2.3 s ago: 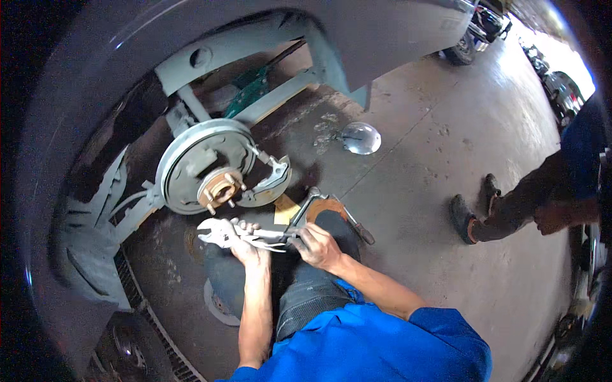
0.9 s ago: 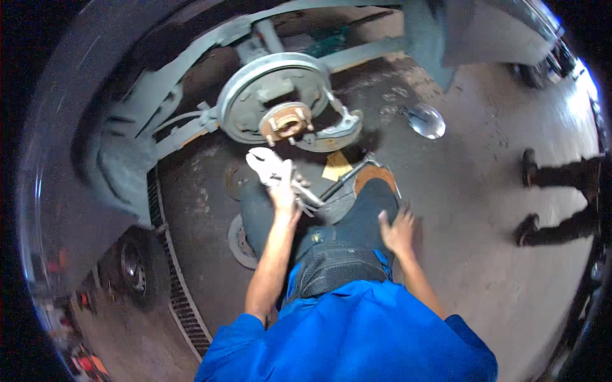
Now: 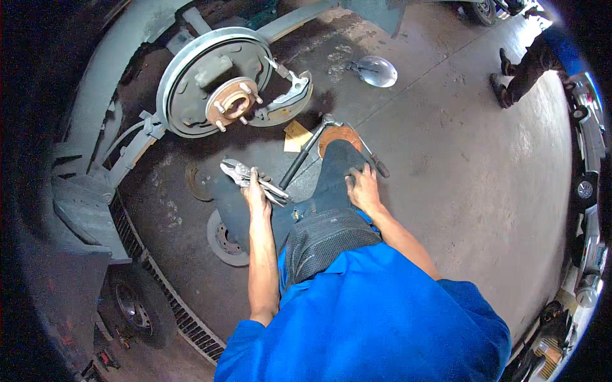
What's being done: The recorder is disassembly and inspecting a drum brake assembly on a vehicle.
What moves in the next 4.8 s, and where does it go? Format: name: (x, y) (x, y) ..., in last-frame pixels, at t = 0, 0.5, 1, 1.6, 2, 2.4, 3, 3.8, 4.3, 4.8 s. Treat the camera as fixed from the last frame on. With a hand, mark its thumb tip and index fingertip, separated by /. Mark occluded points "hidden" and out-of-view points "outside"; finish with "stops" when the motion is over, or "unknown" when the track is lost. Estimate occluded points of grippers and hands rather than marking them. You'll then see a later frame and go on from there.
silver locking pliers: (252, 181) (285, 155) (286, 153) (296, 153) (296, 157) (276, 145) (265, 145) (259, 149) (284, 143) (258, 151)
left hand: (254, 169)/(256, 170) (286, 148)/(298, 149) (289, 145)/(297, 147) (297, 144)/(305, 146) (286, 135)/(293, 139) (243, 120)/(249, 119) (244, 119)/(250, 117) (247, 132)/(266, 138) (277, 134)/(291, 138) (259, 144)/(266, 149)
right hand: (348, 179)/(350, 173) (303, 195)/(303, 188) (307, 192)/(303, 184) (304, 183)/(299, 180) (307, 187)/(292, 178) (286, 174)/(272, 169) (263, 172)/(255, 166) (255, 164)/(245, 164) (289, 149)/(279, 158) (253, 174)/(247, 170)

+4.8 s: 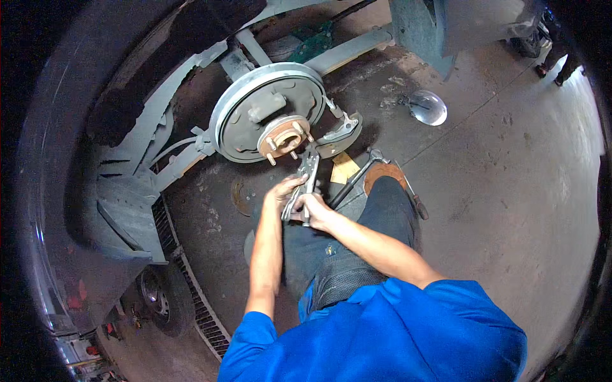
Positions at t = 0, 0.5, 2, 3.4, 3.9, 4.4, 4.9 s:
silver locking pliers: (305, 183) (300, 191) (305, 191) (309, 191) (311, 189) (323, 184) (320, 179)
curved brake shoe with lever: (341, 139) (341, 139) (341, 139) (341, 139) (329, 157) (291, 177) (280, 185)
left hand: (306, 177)/(313, 182) (296, 184)/(296, 188) (310, 183)/(319, 187) (320, 183)/(318, 194) (296, 180)/(305, 181) (304, 180)/(291, 173) (297, 192)/(281, 183)
right hand: (298, 205)/(292, 200) (298, 202)/(291, 203) (313, 206)/(301, 214) (309, 213)/(306, 219) (323, 208)/(320, 208) (340, 197)/(341, 198) (355, 185)/(359, 181)

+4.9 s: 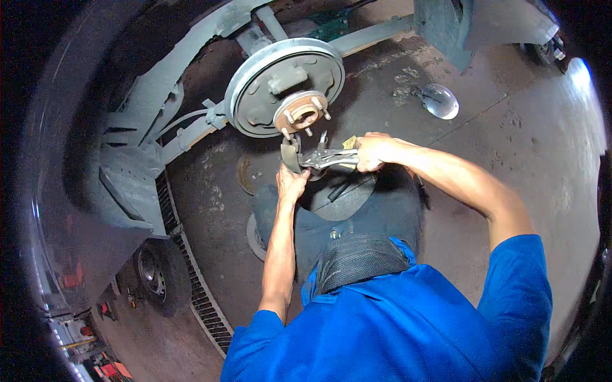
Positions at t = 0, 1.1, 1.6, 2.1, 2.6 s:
silver locking pliers: (333, 159) (351, 151) (342, 148) (335, 160) (356, 172)
curved brake shoe with lever: (295, 159) (316, 172) (321, 164) stops
left hand: (307, 171)/(291, 161) (303, 174)/(309, 174) (341, 160)/(348, 160) (343, 163)/(343, 166) (347, 181)/(343, 192)
right hand: (368, 167)/(372, 163) (362, 169)/(375, 159) (350, 171)/(360, 174) (350, 165)/(359, 175) (365, 170)/(373, 171)

